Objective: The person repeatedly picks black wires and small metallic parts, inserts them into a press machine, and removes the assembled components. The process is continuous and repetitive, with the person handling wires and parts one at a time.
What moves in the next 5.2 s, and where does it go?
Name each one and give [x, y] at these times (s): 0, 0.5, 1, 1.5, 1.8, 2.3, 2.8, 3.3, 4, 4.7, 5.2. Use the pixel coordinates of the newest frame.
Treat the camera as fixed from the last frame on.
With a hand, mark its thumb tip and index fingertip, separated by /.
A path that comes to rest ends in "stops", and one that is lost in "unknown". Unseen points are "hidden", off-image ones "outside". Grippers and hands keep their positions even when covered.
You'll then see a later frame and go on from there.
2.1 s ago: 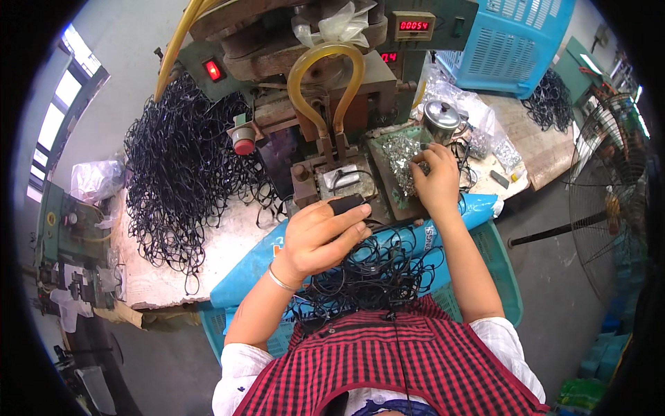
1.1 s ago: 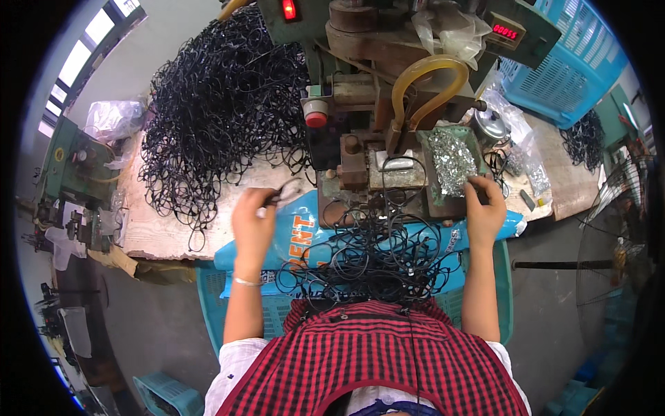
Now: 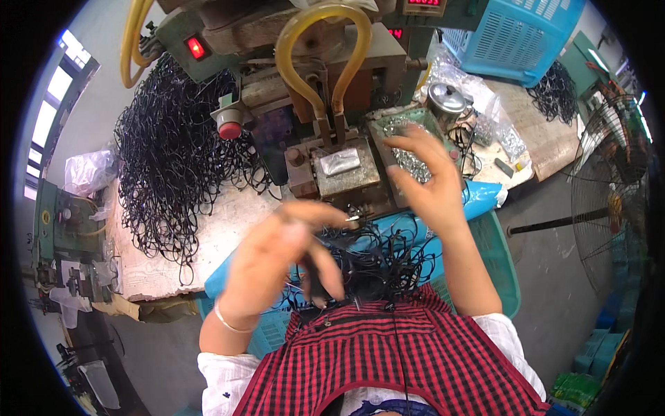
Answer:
black wire loop: [330, 231] [348, 199] [344, 191] [344, 191] [344, 191] hidden hidden hidden hidden hidden hidden
black wire loop: hidden hidden hidden hidden hidden hidden [210, 197] [196, 168] [296, 247] [343, 190] [343, 190]
small silver metal part: hidden [422, 143] [421, 146] [425, 161] [348, 143] [340, 153] [339, 151] hidden hidden hidden hidden
small silver metal part: hidden hidden hidden hidden hidden hidden hidden hidden hidden [425, 134] [427, 161]
left hand: [301, 223]/[339, 218] [342, 190]/[373, 200] [270, 187]/[250, 172] [258, 165]/[231, 158] [256, 175]/[251, 149] [202, 194]/[200, 177] [214, 192]/[211, 192] [182, 154]/[179, 149] [296, 237]/[294, 238] [214, 229]/[195, 224] [271, 240]/[269, 222]
right hand: [395, 170]/[398, 142] [425, 142]/[430, 142] [422, 154]/[423, 146] [426, 167]/[429, 161] [351, 149]/[358, 120] [343, 154]/[360, 117] [339, 157]/[357, 116] [355, 165]/[367, 117] [418, 149]/[420, 147] [427, 139]/[427, 131] [431, 168]/[429, 159]

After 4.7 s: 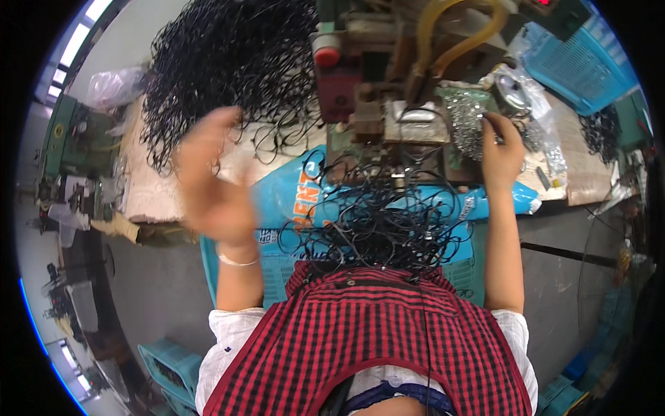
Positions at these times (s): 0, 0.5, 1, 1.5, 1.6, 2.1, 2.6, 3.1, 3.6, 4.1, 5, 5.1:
black wire loop: hidden hidden [253, 107] [435, 126] [438, 133] [430, 136] [422, 140] [422, 140] [422, 140] hidden hidden hidden
black wire loop: hidden hidden hidden hidden hidden hidden hidden [253, 115] [288, 39] [418, 136] [412, 141] [412, 141]
small silver metal part: [484, 116] [481, 142] [415, 100] hidden hidden hidden hidden hidden hidden hidden hidden hidden
small silver metal part: hidden hidden hidden hidden hidden [477, 121] [473, 119] [429, 102] [407, 98] hidden hidden hidden
small silver metal part: hidden hidden hidden hidden hidden hidden hidden hidden hidden [473, 124] [471, 131] [487, 147]
left hand: [255, 148]/[235, 137] [303, 181]/[306, 160] [253, 113]/[253, 110] [364, 154]/[369, 150] [385, 177]/[400, 175] [400, 178]/[413, 176] [273, 241]/[281, 221] [245, 113]/[247, 109] [255, 31]/[254, 33] [404, 185]/[402, 181] [254, 148]/[254, 144] [246, 146]/[242, 142]
right hand: [485, 122]/[487, 114] [483, 151]/[484, 141] [420, 107]/[435, 73] [458, 133]/[463, 111] [470, 141]/[477, 132] [478, 126]/[484, 123] [475, 123]/[478, 118] [433, 111]/[444, 83] [404, 104]/[426, 70] [475, 128]/[481, 125] [472, 135]/[476, 130] [486, 152]/[489, 147]

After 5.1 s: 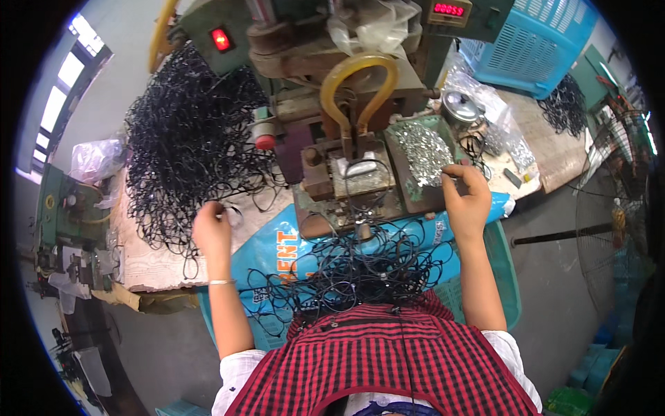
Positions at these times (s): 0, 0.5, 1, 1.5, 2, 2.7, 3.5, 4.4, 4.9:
black wire loop: [231, 212] [229, 178] [368, 257] [367, 199] [363, 193] [363, 193] hidden hidden hidden
black wire loop: hidden hidden hidden hidden hidden [272, 193] [362, 187] stops
small silver metal part: [444, 172] [359, 150] hidden hidden hidden hidden hidden hidden hidden
small silver metal part: hidden hidden hidden [439, 148] [423, 158] [369, 148] hidden hidden hidden
small silver metal part: hidden hidden hidden hidden hidden hidden hidden [421, 143] [386, 144]
left hand: [225, 212]/[221, 209] [213, 185]/[223, 175] [337, 217]/[361, 216] [360, 197]/[384, 207] [292, 191]/[280, 174] [271, 198]/[273, 195] [368, 231]/[364, 228] [236, 187]/[221, 186] [254, 182]/[254, 179]
right hand: [444, 177]/[446, 171] [366, 154]/[377, 119] [424, 167]/[429, 153] [442, 152]/[442, 146] [427, 165]/[428, 158] [367, 154]/[378, 121] [426, 163]/[431, 158] [424, 149]/[425, 144] [394, 150]/[393, 139]

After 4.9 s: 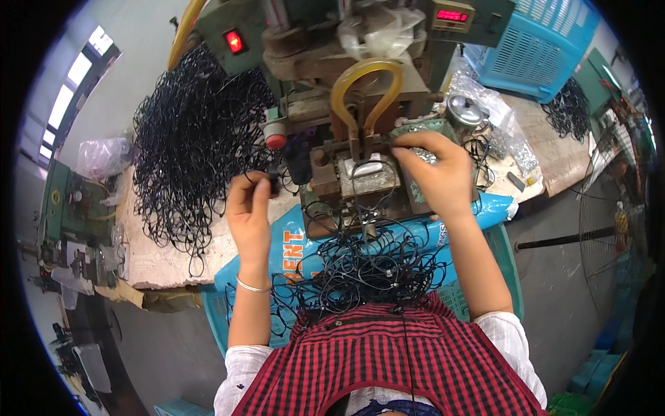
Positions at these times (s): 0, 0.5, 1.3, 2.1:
black wire loop: [260, 181] [225, 117] [388, 183] [392, 186]
small silver metal part: [393, 147] [363, 152] hidden hidden
left hand: [264, 181]/[265, 178] [232, 132]/[226, 127] [374, 223]/[376, 218] [306, 171]/[256, 133]
right hand: [400, 152]/[400, 142] [364, 158]/[375, 123] [430, 165]/[435, 157] [437, 164]/[438, 159]

